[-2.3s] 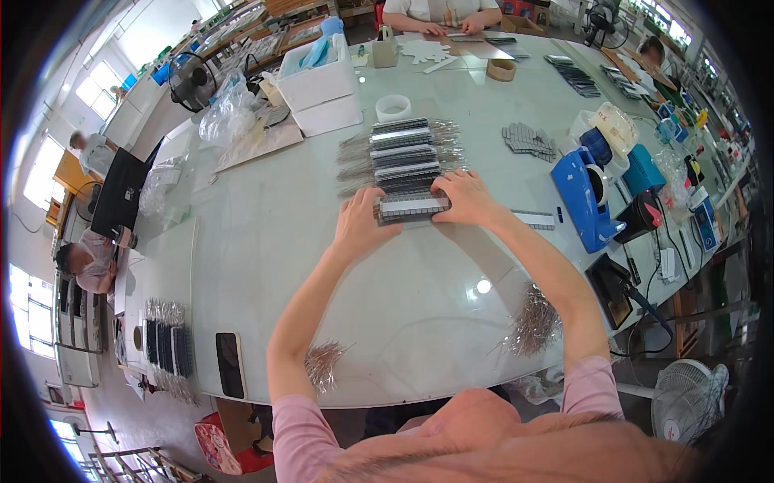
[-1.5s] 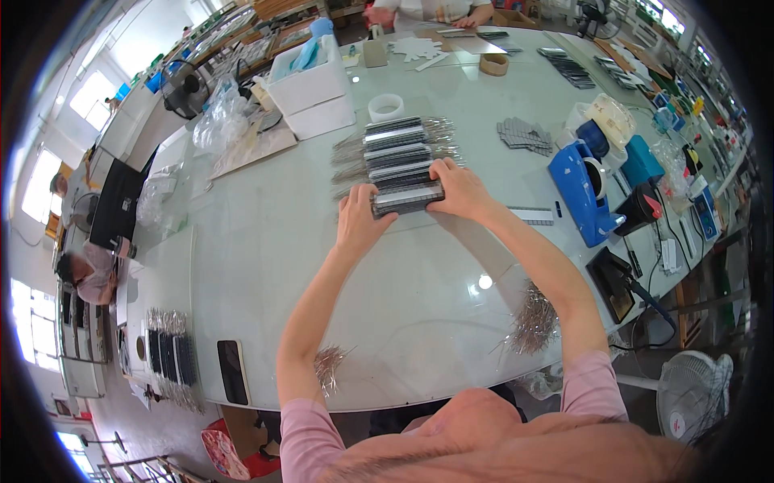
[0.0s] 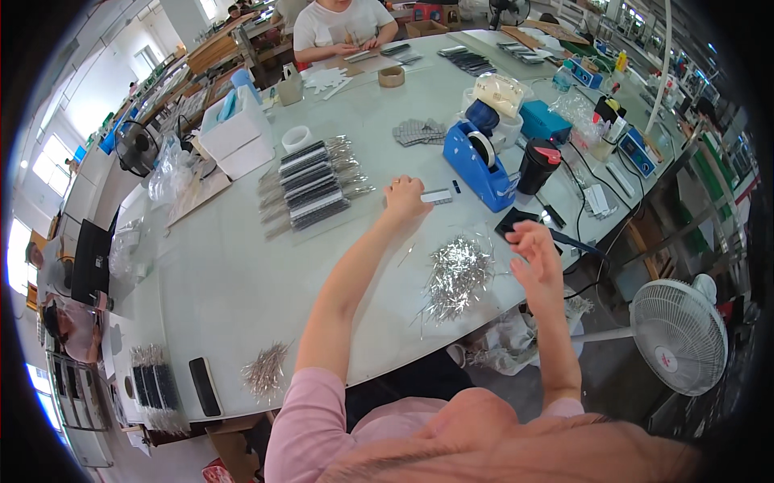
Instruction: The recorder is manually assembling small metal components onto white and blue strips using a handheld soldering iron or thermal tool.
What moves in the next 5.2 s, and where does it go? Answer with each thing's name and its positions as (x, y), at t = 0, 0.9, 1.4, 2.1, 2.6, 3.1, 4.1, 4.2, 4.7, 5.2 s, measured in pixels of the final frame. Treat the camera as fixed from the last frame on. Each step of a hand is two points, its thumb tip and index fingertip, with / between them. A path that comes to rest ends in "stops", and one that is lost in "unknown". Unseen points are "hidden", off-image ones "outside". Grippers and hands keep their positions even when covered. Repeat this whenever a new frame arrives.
solar cell strip with white tape: (428, 198) (417, 212) (380, 267) (364, 341) (362, 340) (364, 340) (379, 335) (377, 334) (383, 333) (388, 329)
black-handled knife: (553, 215) (553, 215) (553, 215) (553, 215) (553, 215) (558, 216) (439, 312) (428, 311) (416, 313) (414, 317)
left hand: (428, 207)/(420, 188) (418, 208)/(416, 200) (365, 264)/(369, 264) (343, 368)/(365, 359) (378, 374)/(379, 357) (372, 369)/(369, 348) (363, 340)/(375, 323) (361, 337)/(375, 321) (370, 345)/(388, 333) (372, 344)/(391, 332)
right hand: (508, 264)/(519, 245) (486, 268)/(491, 258) (415, 287)/(414, 279) (385, 324)/(390, 331) (541, 270)/(542, 272) (553, 214)/(566, 214) (437, 317)/(438, 307) (425, 315)/(428, 306) (413, 317)/(418, 309) (403, 330)/(417, 311)

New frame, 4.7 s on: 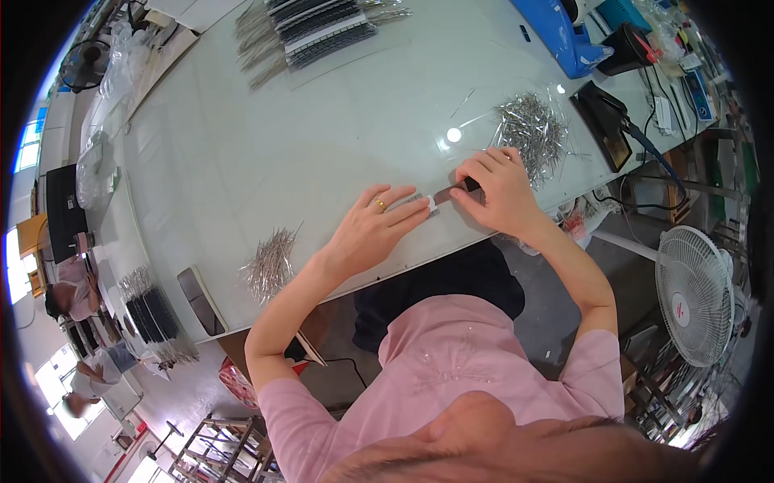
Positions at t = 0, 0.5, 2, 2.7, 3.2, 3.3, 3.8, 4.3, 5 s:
solar cell strip with white tape: (417, 210) (424, 204) (419, 253) (448, 278) (455, 284) (456, 282) (454, 273) (445, 261) (447, 245)
black-handled knife: (462, 186) (459, 191) (603, 157) (599, 163) stops
left hand: (399, 225)/(424, 210) (401, 223)/(426, 208) (409, 264)/(416, 250) (446, 267)/(452, 269) (450, 269)/(464, 265) (451, 268)/(465, 261) (448, 264)/(460, 252) (449, 253)/(446, 238) (451, 260)/(444, 242)
right hand: (458, 191)/(467, 182) (443, 206)/(465, 185) (598, 158)/(607, 152) (487, 247)/(478, 242) (484, 234)/(478, 241) (482, 234)/(476, 240) (482, 210)/(468, 219) (483, 228)/(475, 225) (456, 255)/(453, 231)

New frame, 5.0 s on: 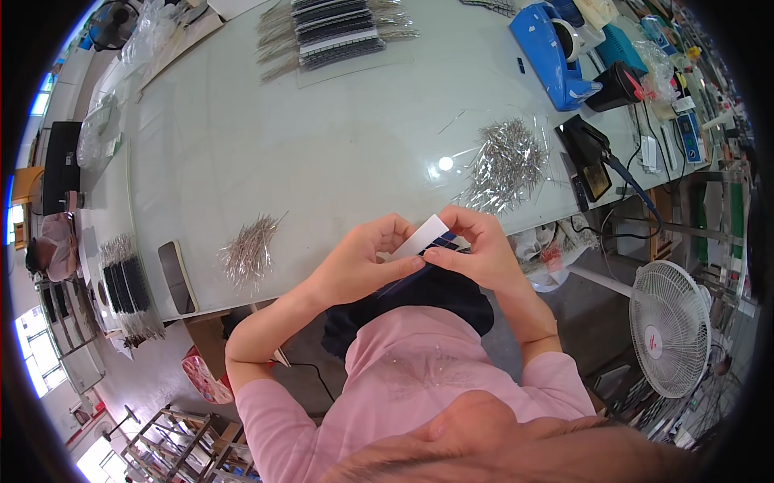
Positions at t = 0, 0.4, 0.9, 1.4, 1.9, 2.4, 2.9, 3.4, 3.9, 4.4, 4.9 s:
solar cell strip with white tape: (420, 246) (420, 248) (414, 225) (368, 214) (396, 179) (401, 175) (406, 174) stops
blue soldering iron: (623, 171) (623, 171) (623, 171) (623, 171) (622, 172) (500, 253) (453, 252) (448, 255) (445, 256) stops
left hand: (422, 262)/(418, 246) (415, 261)/(411, 245) (412, 294)/(400, 266) (377, 208)/(385, 199) (395, 189)/(397, 182) stops
right hand: (428, 257)/(427, 236) (428, 259)/(436, 240) (449, 251)/(450, 251) (493, 235)/(505, 212) (631, 171)/(631, 175) (506, 265)/(520, 252) (460, 265)/(469, 254) (457, 268)/(463, 257) (455, 272)/(460, 262) stops

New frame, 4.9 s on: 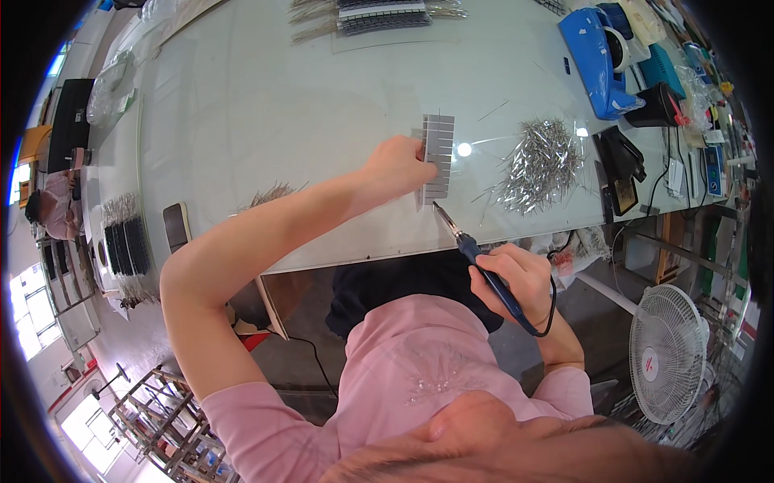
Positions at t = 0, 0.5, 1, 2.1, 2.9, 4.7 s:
solar cell strip with white tape: (438, 157) (438, 157) (438, 157) (398, 139) (421, 133) (385, 135)
blue soldering iron: (475, 255) (476, 253) (472, 255) (502, 237) (562, 226) (666, 238)
left hand: (429, 170)/(428, 168) (431, 172)/(428, 169) (430, 171)/(427, 167) (395, 150)/(393, 149) (418, 142)/(414, 136) (543, 68)/(540, 61)
right hand: (476, 270)/(484, 260) (478, 267)/(487, 254) (476, 269)/(484, 259) (496, 244)/(508, 236) (530, 226)/(544, 220) (639, 255)/(641, 258)

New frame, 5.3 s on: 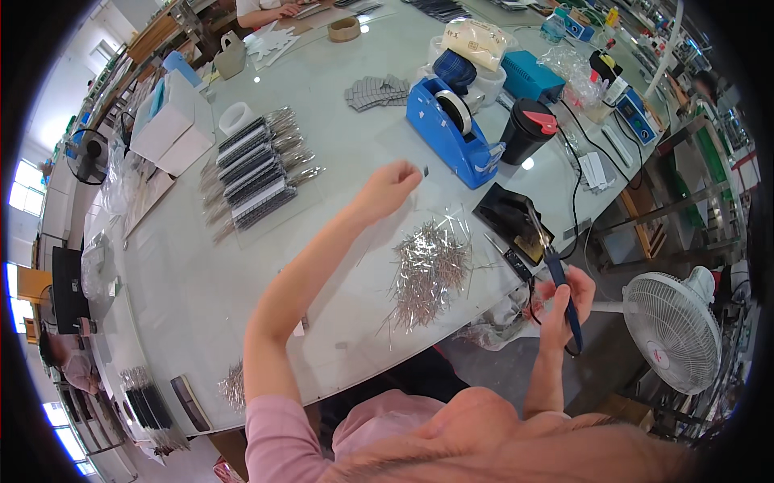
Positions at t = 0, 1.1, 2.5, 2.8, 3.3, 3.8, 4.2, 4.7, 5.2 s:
blue soldering iron: (556, 270) (377, 285) (367, 381) (366, 381) (363, 388) (364, 391) (364, 393) (397, 361) (405, 342)
small solar cell piece: (424, 171) (336, 327) (330, 355) (331, 355) (331, 357) (330, 357) (328, 360) (322, 366) (322, 366)
left hand: (418, 177)/(416, 182) (349, 334)/(359, 327) (319, 359)/(321, 353) (319, 358)/(321, 353) (319, 357)/(326, 355) (319, 356)/(322, 356) (319, 355)/(320, 356) (291, 414)/(284, 420) (326, 382)/(314, 366)
right hand: (561, 283)/(564, 272) (359, 325)/(373, 300) (373, 386)/(371, 380) (374, 387)/(372, 382) (372, 393)/(366, 390) (372, 397)/(367, 392) (372, 398)/(366, 395) (407, 366)/(405, 361) (407, 366)/(412, 348)

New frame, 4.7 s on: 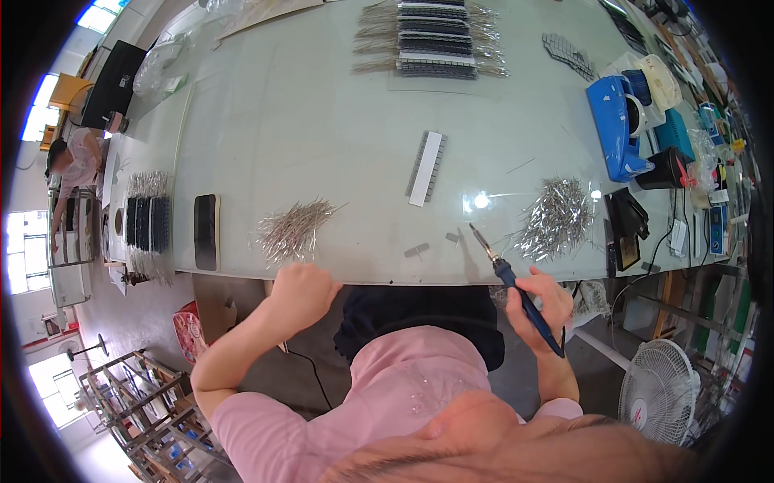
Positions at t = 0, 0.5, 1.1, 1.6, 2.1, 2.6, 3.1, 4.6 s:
solar cell strip with white tape: (426, 169) (426, 169) (426, 169) (426, 169) (426, 169) (422, 172) (413, 192) (412, 191)
blue soldering iron: (509, 279) (528, 264) (461, 248) (475, 231) (479, 239) (496, 249) (491, 244) (500, 248)
small solar cell piece: (416, 250) (416, 250) (436, 256) (434, 255) (431, 249) stops
left hand: (334, 289)/(319, 291) (399, 269)/(402, 245) (418, 285)/(427, 258) (416, 286)/(424, 258) (394, 224)/(409, 198) (414, 214)/(433, 172) (395, 179)/(422, 181) (403, 183)/(415, 179)
right hand: (512, 289)/(520, 283) (517, 289)/(529, 274) (455, 267)/(458, 257) (466, 250)/(469, 240) (466, 259)/(466, 252) (483, 265)/(485, 262) (477, 263)/(478, 257) (483, 268)/(483, 260)

